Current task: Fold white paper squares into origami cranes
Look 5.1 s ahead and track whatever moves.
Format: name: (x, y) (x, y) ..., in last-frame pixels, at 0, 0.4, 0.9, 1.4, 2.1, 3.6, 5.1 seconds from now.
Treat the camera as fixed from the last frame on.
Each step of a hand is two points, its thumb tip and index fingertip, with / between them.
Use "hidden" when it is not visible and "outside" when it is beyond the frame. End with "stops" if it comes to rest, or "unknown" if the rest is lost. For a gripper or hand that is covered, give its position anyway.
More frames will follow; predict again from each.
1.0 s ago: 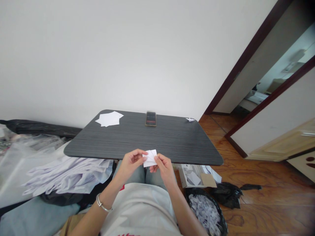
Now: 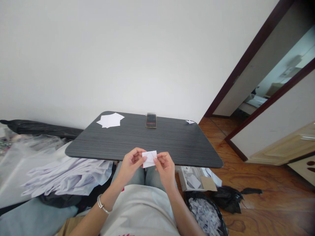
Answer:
right hand: (154, 159)/(156, 158) (152, 162)/(151, 164) (158, 158)/(156, 161) (158, 157)/(153, 158) (153, 159)/(152, 158) (151, 159)/(151, 163) (151, 162)/(154, 161)

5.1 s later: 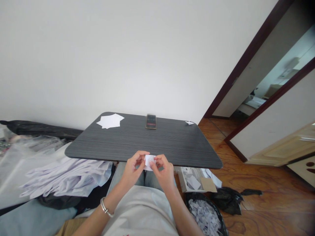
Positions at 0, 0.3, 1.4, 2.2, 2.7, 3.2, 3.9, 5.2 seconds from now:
left hand: (148, 160)/(150, 156) (147, 159)/(147, 163) (155, 164)/(154, 165) (152, 160)/(152, 161) (152, 159)/(153, 158) (152, 159)/(154, 160) (152, 158)/(151, 161) (155, 164)/(154, 158)
right hand: (151, 163)/(154, 161) (156, 159)/(155, 164) (161, 155)/(161, 160) (159, 156)/(157, 160) (158, 156)/(157, 159) (157, 157)/(156, 159) (155, 162)/(152, 160) (157, 161)/(155, 161)

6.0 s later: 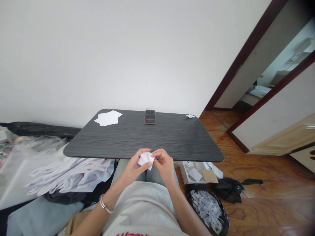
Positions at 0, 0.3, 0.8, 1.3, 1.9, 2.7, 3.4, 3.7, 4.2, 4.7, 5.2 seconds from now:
left hand: (151, 162)/(150, 151) (150, 161)/(151, 152) (152, 163)/(150, 150) (151, 163)/(150, 148) (150, 161)/(149, 150) (150, 160)/(151, 154) (152, 162)/(152, 155) (152, 164)/(151, 154) (147, 165)/(149, 153) (143, 161)/(148, 154) (145, 165)/(148, 154)

